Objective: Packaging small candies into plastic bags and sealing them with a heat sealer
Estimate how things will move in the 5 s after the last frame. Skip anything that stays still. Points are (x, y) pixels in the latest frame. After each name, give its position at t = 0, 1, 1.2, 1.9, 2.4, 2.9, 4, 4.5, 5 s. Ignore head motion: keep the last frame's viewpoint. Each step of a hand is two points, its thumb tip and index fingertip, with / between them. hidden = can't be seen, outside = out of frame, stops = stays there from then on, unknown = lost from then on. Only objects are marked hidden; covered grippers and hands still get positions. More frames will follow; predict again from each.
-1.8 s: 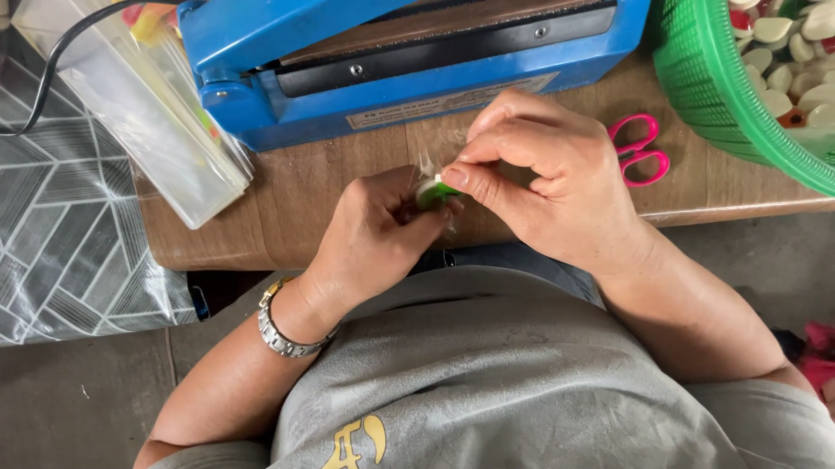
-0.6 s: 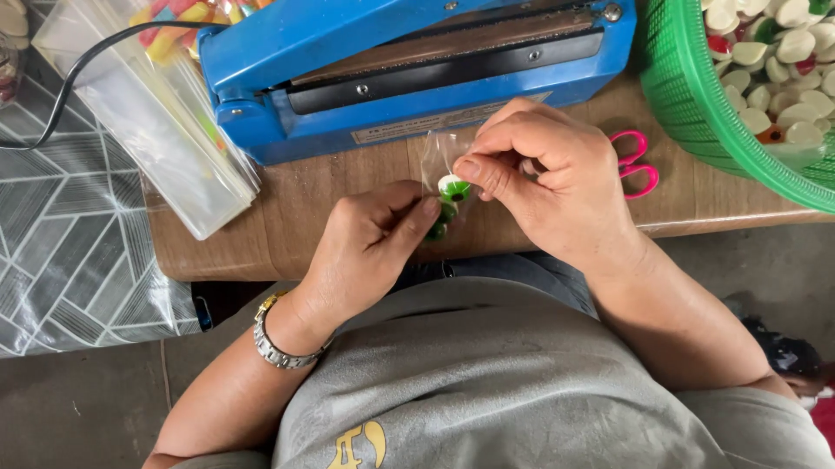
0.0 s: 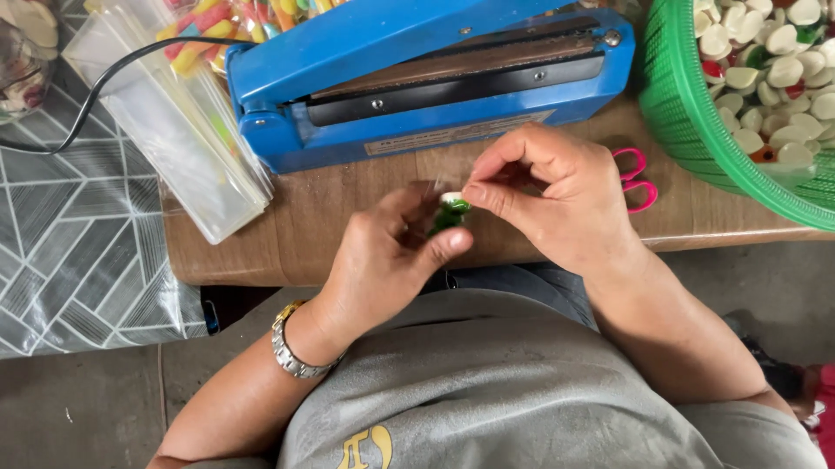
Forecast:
small clear bag of green eyeball candies: (450, 208) (481, 127) (479, 124) (479, 123) (479, 121) (474, 127) stops
blue heat sealer lever arm: (424, 23) (424, 23) (424, 23) (424, 23) (438, 45) (445, 55) (446, 58) (444, 56) (449, 31)
left hand: (465, 236)/(454, 195) (480, 149)/(486, 142) (480, 146)/(486, 136) (481, 147)/(490, 140) (482, 142)/(492, 134) (480, 151)/(488, 139) (485, 160)/(487, 155) (483, 162)/(488, 157) (485, 154)/(485, 160)
right hand: (459, 191)/(480, 178) (499, 105)/(509, 63) (491, 166)/(459, 76) (616, 90)/(582, 41) unknown

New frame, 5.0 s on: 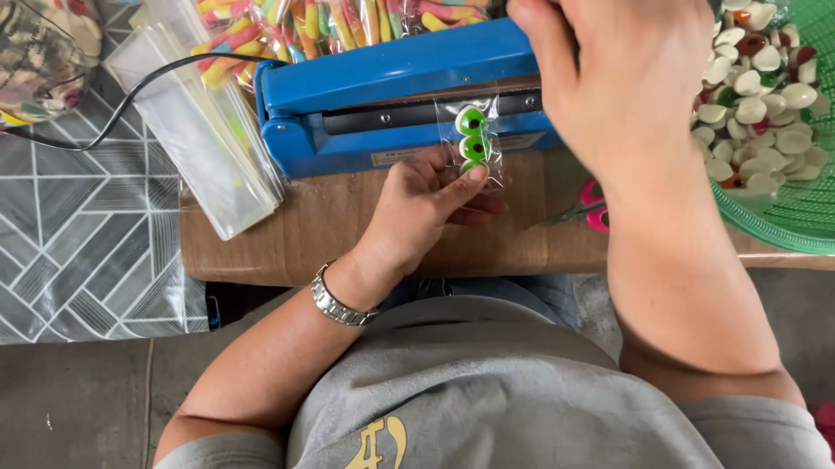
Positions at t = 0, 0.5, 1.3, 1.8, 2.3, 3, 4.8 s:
small clear bag of green eyeball candies: (474, 143) (473, 142) (474, 139) (474, 145) (489, 164) (492, 178) hidden
blue heat sealer lever arm: (457, 60) (489, 24) stops
left hand: (484, 169)/(484, 176) (480, 172)/(482, 172) (481, 170)/(484, 168) (480, 171)/(484, 161) (491, 198)/(501, 186) (482, 214)/(484, 215) (393, 280)/(406, 290)
right hand: outside (483, 190)/(482, 84) (502, 123)/(497, 70) (504, 88)/(524, 64) (495, 154)/(530, 87) (488, 195)/(528, 122) outside/(813, 260)

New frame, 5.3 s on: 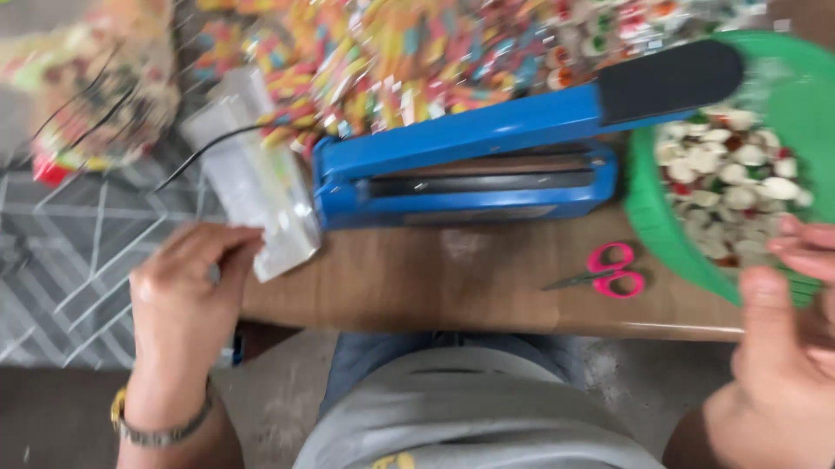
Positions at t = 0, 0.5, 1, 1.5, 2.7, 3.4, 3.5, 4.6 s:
long empty clear plastic bags: hidden hidden hidden (240, 195) (230, 206) (394, 408) (442, 391) (457, 262)
left hand: (259, 246)/(261, 244) (287, 253)/(277, 231) (275, 248)/(279, 247) (296, 260)/(283, 249) (219, 257)/(187, 222) (325, 458)/outside (374, 433)/(374, 460) (366, 274)/(366, 265)
right hand: (761, 265)/(777, 259) (685, 247)/(681, 244) (661, 258)/(666, 262) (643, 262)/(646, 262) (581, 267)/(587, 259) (434, 409)/(385, 319) (467, 388)/(450, 351) (543, 253)/(551, 241)

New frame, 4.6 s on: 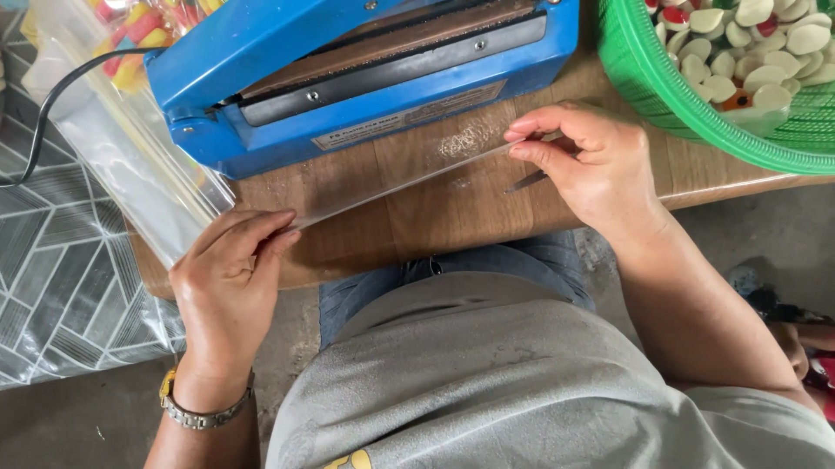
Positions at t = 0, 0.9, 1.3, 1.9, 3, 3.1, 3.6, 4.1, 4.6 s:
long empty clear plastic bags: (404, 184) (399, 197) (396, 206) (357, 179) (389, 178) (393, 178) (391, 178) (394, 180) (394, 191)
left hand: (298, 223)/(293, 214) (274, 228)/(260, 216) (261, 229)/(240, 207) (340, 222)/(347, 219) (304, 241)/(281, 201) (293, 222)/(284, 202) (280, 219)/(272, 207) (288, 220)/(278, 211) (267, 226)/(232, 189)
right hand: (510, 147)/(516, 130) (519, 165)/(534, 124) (535, 174)/(565, 127) (495, 167)/(513, 136) (508, 141)/(518, 131) (507, 144)/(515, 129) (501, 142)/(508, 133) (500, 139)/(509, 140) (511, 152)/(524, 137)

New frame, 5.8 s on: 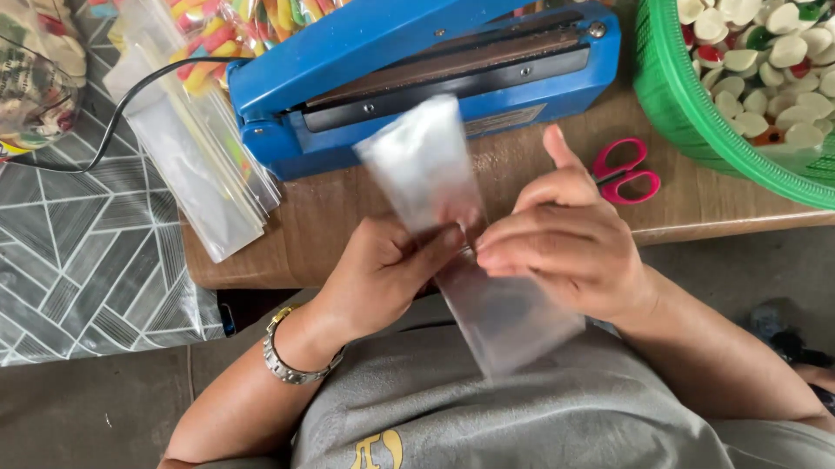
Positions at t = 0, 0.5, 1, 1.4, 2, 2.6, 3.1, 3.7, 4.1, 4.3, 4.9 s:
long empty clear plastic bags: (463, 241) (475, 184) (460, 174) (467, 185) (487, 215) (502, 232) (497, 238) (430, 204) (436, 195) (436, 187) (446, 172)
pink-handled scissors: (609, 176) (609, 176) (609, 176) (609, 176) (609, 176) (609, 176) (609, 176) (609, 176) (595, 176) (603, 175) (570, 253)
left hand: (456, 230)/(444, 261) (458, 211)/(445, 242) (459, 215)/(457, 233) (457, 215)/(416, 256) (456, 210)/(457, 186) (456, 231)/(444, 226) (452, 238)/(431, 222) (387, 210)/(376, 200) (389, 214)/(377, 197) (391, 208)/(380, 194) (400, 197)/(386, 188)
right hand: (489, 264)/(484, 253) (490, 209)/(489, 214) (497, 203)/(506, 206) (496, 206)/(501, 199) (509, 213)/(521, 216) (550, 229)/(576, 240) (552, 235)/(578, 249) (638, 185)/(629, 171) (650, 202)/(612, 158) (628, 206)/(620, 164) (616, 289)/(506, 276)

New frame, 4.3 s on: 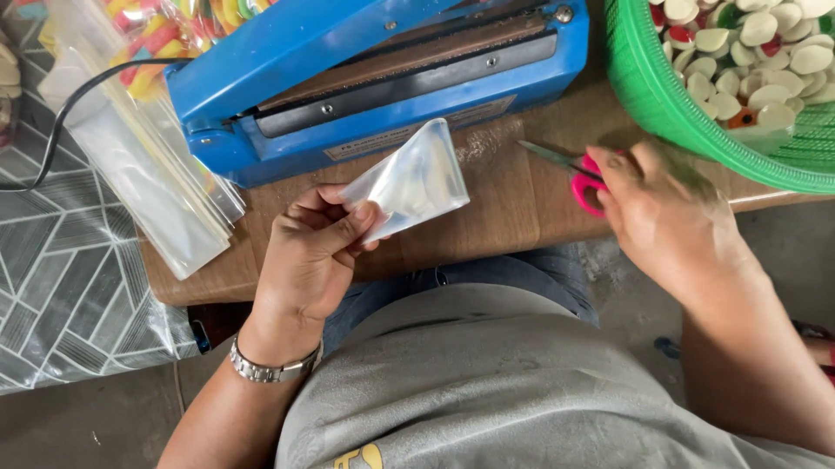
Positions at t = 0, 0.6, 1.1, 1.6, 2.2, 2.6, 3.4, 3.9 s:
long empty clear plastic bags: (411, 186) (420, 171) (427, 175) (441, 197) (438, 192) (433, 191) (439, 204) (451, 224)
pink-handled scissors: (581, 168) (542, 266) (547, 253) (526, 225) (528, 232) (522, 241) (526, 237) (538, 264)
left hand: (365, 211)/(352, 196) (373, 199)/(358, 190) (379, 198)/(364, 193) (393, 212)/(375, 210) (394, 211)/(374, 211) (388, 212)/(368, 212) (394, 213)/(374, 214) (406, 221)/(386, 227)
right hand: (609, 195)/(599, 152) (596, 294)/(486, 278) (643, 292)/(479, 280) (559, 237)/(465, 243) (577, 277)/(495, 258) (554, 284)/(493, 265) (577, 298)/(506, 244) (599, 331)/(483, 246)

